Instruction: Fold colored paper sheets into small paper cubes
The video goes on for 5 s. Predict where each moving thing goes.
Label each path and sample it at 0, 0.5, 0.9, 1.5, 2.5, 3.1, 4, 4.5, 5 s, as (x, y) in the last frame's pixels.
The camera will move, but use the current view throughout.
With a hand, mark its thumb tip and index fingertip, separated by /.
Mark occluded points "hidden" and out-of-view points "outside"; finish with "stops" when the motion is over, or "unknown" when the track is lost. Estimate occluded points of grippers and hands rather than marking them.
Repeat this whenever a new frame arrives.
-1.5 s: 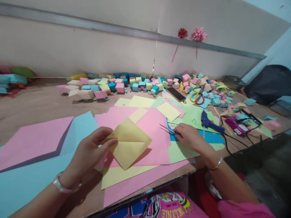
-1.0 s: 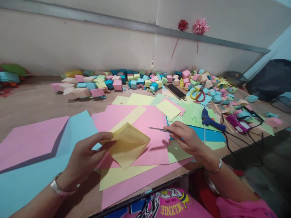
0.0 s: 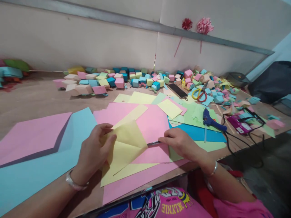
creased yellow paper square: (126, 147) (125, 143) (125, 145) (125, 147) (125, 148) (124, 146) (125, 143) (125, 149) (121, 144)
slim metal scissors: (157, 143) (156, 146) (156, 146) (153, 152) (144, 161) (140, 165) (134, 189) (183, 121) (183, 123)
left hand: (115, 135)/(113, 128) (134, 157)/(145, 149) (134, 160)/(146, 149) (133, 158)/(145, 149) (133, 160)/(144, 149) (134, 158)/(145, 149) (133, 158)/(145, 148) (122, 142)/(131, 134) (101, 129)/(108, 124)
right hand: (165, 140)/(159, 140) (163, 146)/(159, 146) (162, 148)/(158, 148) (160, 156)/(156, 156) (143, 165)/(144, 167) (143, 169)/(143, 170) (140, 185)/(139, 186) (182, 134)/(177, 127) (136, 150)/(137, 154)

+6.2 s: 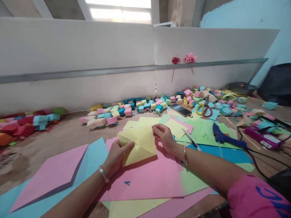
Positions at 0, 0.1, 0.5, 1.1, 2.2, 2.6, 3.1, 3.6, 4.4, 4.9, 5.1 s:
creased yellow paper square: (138, 145) (139, 146) (140, 148) (139, 148) (148, 129) (147, 137) (141, 134) (138, 137) (139, 139) (138, 140) (139, 134)
creased yellow paper square: hidden hidden hidden hidden (118, 147) (109, 154) stops
left hand: (136, 144)/(135, 140) (136, 145)/(135, 141) (139, 148)/(138, 140) (138, 149)/(135, 144) (117, 138)/(111, 131) (137, 129)/(135, 134) (131, 129)/(130, 131) (122, 125)/(137, 126) (136, 136)/(137, 131) unknown
right hand: (153, 128)/(153, 131) (156, 126)/(154, 130) (155, 130)/(157, 135) (160, 123)/(163, 132) (159, 128)/(161, 131) (156, 129)/(158, 131) (153, 132)/(156, 136) (154, 140)/(151, 144) (155, 139)/(147, 138) (150, 143)/(147, 147) (151, 139)/(149, 141)

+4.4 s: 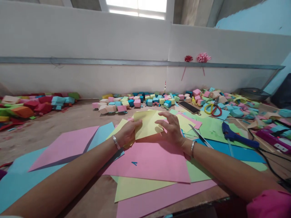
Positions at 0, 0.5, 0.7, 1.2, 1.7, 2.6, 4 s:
creased yellow paper square: (148, 124) (148, 123) (149, 119) (151, 117) (154, 117) (153, 119) (151, 127)
right hand: (163, 126)/(157, 123) (159, 128)/(156, 131) (161, 125)/(158, 126) (162, 123)/(162, 124) (165, 121)/(166, 124) (164, 123)/(164, 122) (159, 128)/(157, 127)

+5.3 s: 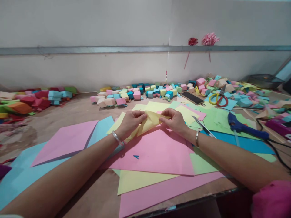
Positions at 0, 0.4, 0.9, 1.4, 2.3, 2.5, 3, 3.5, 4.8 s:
left hand: (150, 116)/(149, 120) (149, 115)/(149, 116) (148, 114)/(147, 114) (146, 112)/(145, 112) (147, 113)/(146, 112) (148, 113)/(146, 112) (148, 114)/(142, 105) (151, 117)/(145, 107) (153, 115)/(148, 100)
right hand: (160, 119)/(162, 116) (162, 114)/(163, 116) (161, 115)/(162, 114) (163, 114)/(164, 111) (163, 114)/(164, 107) (163, 115)/(164, 109) (162, 116)/(162, 112) (162, 112)/(159, 116) (162, 114)/(157, 113)

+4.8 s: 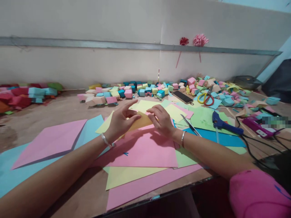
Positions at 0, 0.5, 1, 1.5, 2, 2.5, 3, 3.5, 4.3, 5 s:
creased yellow paper square: (141, 120) (133, 124) (137, 125) (137, 126) (139, 126) (144, 138) (148, 137) (150, 137) (151, 136) (154, 136)
left hand: (141, 116)/(137, 101) (135, 122)/(130, 104) (129, 131)/(129, 135) (126, 129)/(128, 131) (126, 133)/(121, 142) (126, 144)/(121, 152) (130, 143)/(140, 140) (140, 142)/(138, 148) (146, 149)/(153, 146) (149, 147)/(155, 143)
right hand: (149, 115)/(146, 114) (139, 115)/(139, 119) (142, 115)/(142, 116) (144, 115)/(144, 116) (144, 116)/(146, 118) (146, 126)/(146, 127) stops

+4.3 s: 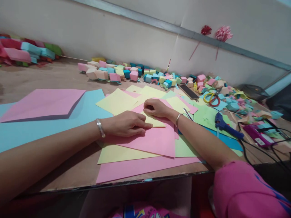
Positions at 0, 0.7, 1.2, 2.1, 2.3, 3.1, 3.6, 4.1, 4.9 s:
creased yellow paper square: (152, 121) (154, 121) (153, 119) (148, 118) (144, 119) (138, 121) (147, 120) (146, 122) (139, 110)
right hand: (147, 110)/(146, 111) (148, 110)/(148, 111) (149, 109)/(148, 110) (140, 108)/(142, 108) (140, 108)/(142, 108) (141, 108)/(143, 109) (140, 109)/(143, 111) (145, 112)/(147, 112) (143, 100)/(146, 102)

